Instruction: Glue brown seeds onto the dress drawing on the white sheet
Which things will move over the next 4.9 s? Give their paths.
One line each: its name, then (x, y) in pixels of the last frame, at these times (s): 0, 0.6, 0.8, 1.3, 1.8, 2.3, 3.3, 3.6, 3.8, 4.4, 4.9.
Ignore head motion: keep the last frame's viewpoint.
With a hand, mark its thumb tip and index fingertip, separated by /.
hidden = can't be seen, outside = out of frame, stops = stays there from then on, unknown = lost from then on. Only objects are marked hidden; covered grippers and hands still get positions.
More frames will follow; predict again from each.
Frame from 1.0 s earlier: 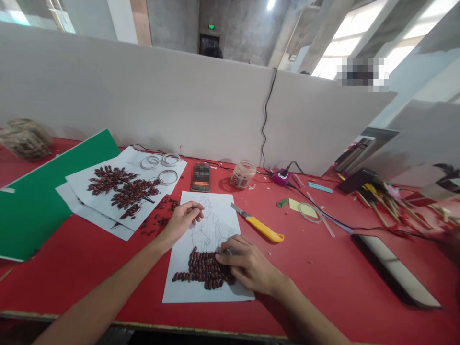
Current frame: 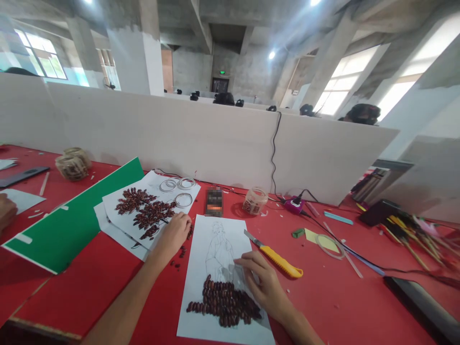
brown seed: hidden (227, 248) (226, 249) (240, 285) (232, 288) (235, 289) hidden hidden hidden hidden hidden
left hand: (191, 225)/(194, 228) (230, 247)/(225, 242) (229, 247)/(226, 243) (213, 236)/(214, 233) (213, 237)/(214, 234) (212, 236)/(214, 233) (216, 244)/(220, 240) (217, 244)/(221, 240) (217, 244)/(222, 241) (185, 226)/(191, 230) (186, 236)/(194, 240)
right hand: (249, 269)/(235, 264) (229, 252)/(226, 247) (229, 254)/(225, 250) (244, 286)/(240, 281) (236, 291)/(233, 287) (253, 296)/(234, 286) (242, 313)/(231, 291) (241, 314)/(231, 300) (241, 311)/(230, 299) (247, 300)/(235, 282) (252, 281)/(240, 271)

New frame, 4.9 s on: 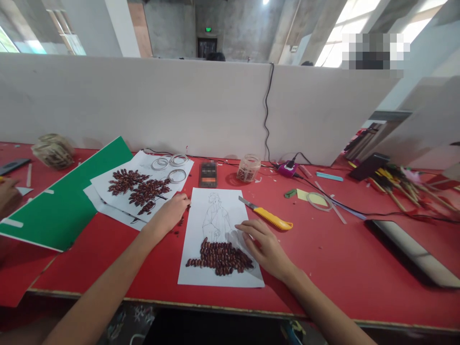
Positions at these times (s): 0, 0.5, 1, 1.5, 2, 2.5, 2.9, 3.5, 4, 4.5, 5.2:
brown seed: (188, 206) (220, 201) (227, 209) (230, 212) (228, 213) (228, 213) (233, 245) (232, 245) hidden hidden hidden
left hand: (184, 206)/(192, 209) (216, 200)/(215, 198) (229, 211)/(227, 207) (230, 210)/(232, 213) (229, 211)/(227, 211) (228, 209)/(228, 214) (217, 202)/(221, 206) stops
right hand: (246, 235)/(235, 228) (241, 222)/(230, 212) (230, 210)/(225, 209) (233, 211)/(230, 214) (231, 213)/(228, 216) (232, 215)/(227, 212) (238, 246)/(233, 244) (236, 247)/(231, 243) (242, 256)/(230, 244) (240, 255)/(228, 245) (231, 253)/(223, 244)

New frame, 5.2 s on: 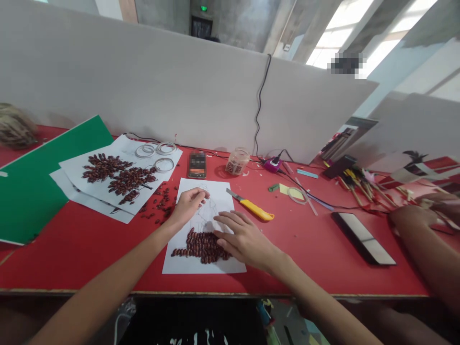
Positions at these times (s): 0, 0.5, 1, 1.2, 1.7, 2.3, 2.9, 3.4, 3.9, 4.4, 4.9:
brown seed: hidden hidden hidden hidden hidden hidden (190, 215) (204, 212) (220, 212) (217, 214) (221, 234)
left hand: (207, 193)/(209, 198) (196, 187)/(199, 189) (189, 183)/(194, 184) (188, 183)/(193, 183) (179, 184)/(180, 182) (177, 188)/(181, 189) (184, 215)/(191, 222) (204, 215)/(206, 216) (220, 213)/(221, 213) (220, 213)/(218, 218) (198, 191)/(200, 195)
right hand: (217, 242)/(210, 233) (189, 277)/(180, 231) (177, 269)/(168, 223) (176, 272)/(166, 230) (245, 198)/(238, 184) (238, 204)/(229, 199) (233, 208)/(224, 204) (229, 211)/(221, 205) (222, 214)/(217, 209) (221, 216)/(215, 211) (226, 235)/(222, 234)

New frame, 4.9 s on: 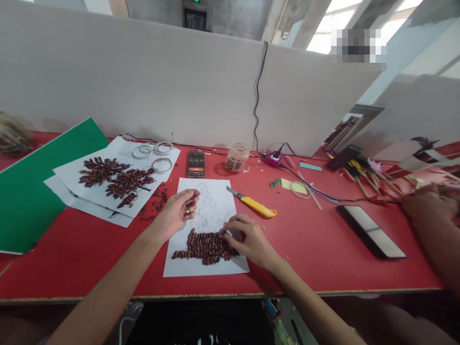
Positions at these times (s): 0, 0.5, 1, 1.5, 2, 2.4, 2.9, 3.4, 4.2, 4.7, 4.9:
left hand: (197, 191)/(199, 194) (197, 191)/(199, 195) (197, 192)/(199, 196) (215, 225)/(221, 221) (216, 257)/(223, 237) (216, 257)/(224, 239) (216, 256)/(224, 243) (216, 258)/(226, 244) (160, 192)/(167, 188) (165, 188)/(167, 193) (181, 193)/(183, 195)
right hand: (228, 234)/(223, 233) (228, 233)/(224, 233) (232, 246)/(221, 238) (233, 244)/(222, 236) (229, 250)/(220, 238) (228, 247)/(220, 239) (228, 245)/(219, 235) (230, 238)/(220, 234) (232, 232)/(224, 229) (236, 230)/(227, 229) (239, 227)/(230, 224)

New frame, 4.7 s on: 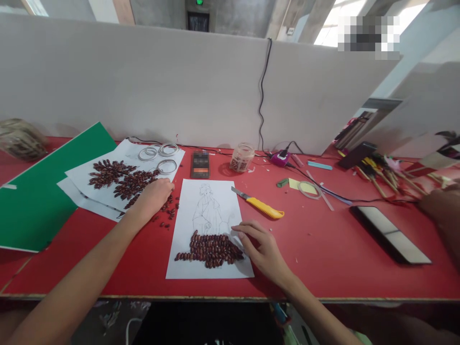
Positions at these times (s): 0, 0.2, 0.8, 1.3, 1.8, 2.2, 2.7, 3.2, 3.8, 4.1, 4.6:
brown seed: hidden (183, 191) (224, 208) (220, 209) (228, 225) (226, 230) stops
left hand: (169, 189)/(171, 194) (185, 194)/(187, 196) (224, 208)/(225, 210) (222, 209)/(221, 213) (209, 193)/(210, 199) (208, 193)/(210, 200) (216, 206)/(218, 210) (219, 252)/(228, 239) (224, 252)/(229, 238) (221, 252)/(228, 238) (197, 227)/(209, 220)
right hand: (241, 232)/(232, 230) (244, 229)/(235, 225) (228, 211)/(221, 205) (225, 209)/(220, 211) (232, 223)/(228, 226) (229, 232)/(224, 233) (233, 231)/(224, 232) (240, 233)/(225, 233) (239, 239)/(224, 236) (236, 242)/(223, 235) (244, 233)/(227, 226)

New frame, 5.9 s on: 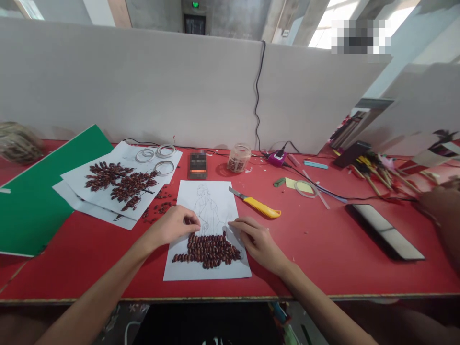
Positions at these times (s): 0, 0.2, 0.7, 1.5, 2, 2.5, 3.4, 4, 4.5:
brown seed: hidden hidden hidden hidden hidden hidden (196, 223) (202, 233) (200, 236)
left hand: (200, 227)/(199, 231) (202, 228)/(201, 233) (200, 231)/(197, 234) (197, 220)/(200, 223) (194, 254)/(200, 231) (165, 202)/(170, 205) (197, 225)/(198, 225) (200, 233)/(201, 238) (196, 235)/(199, 237)

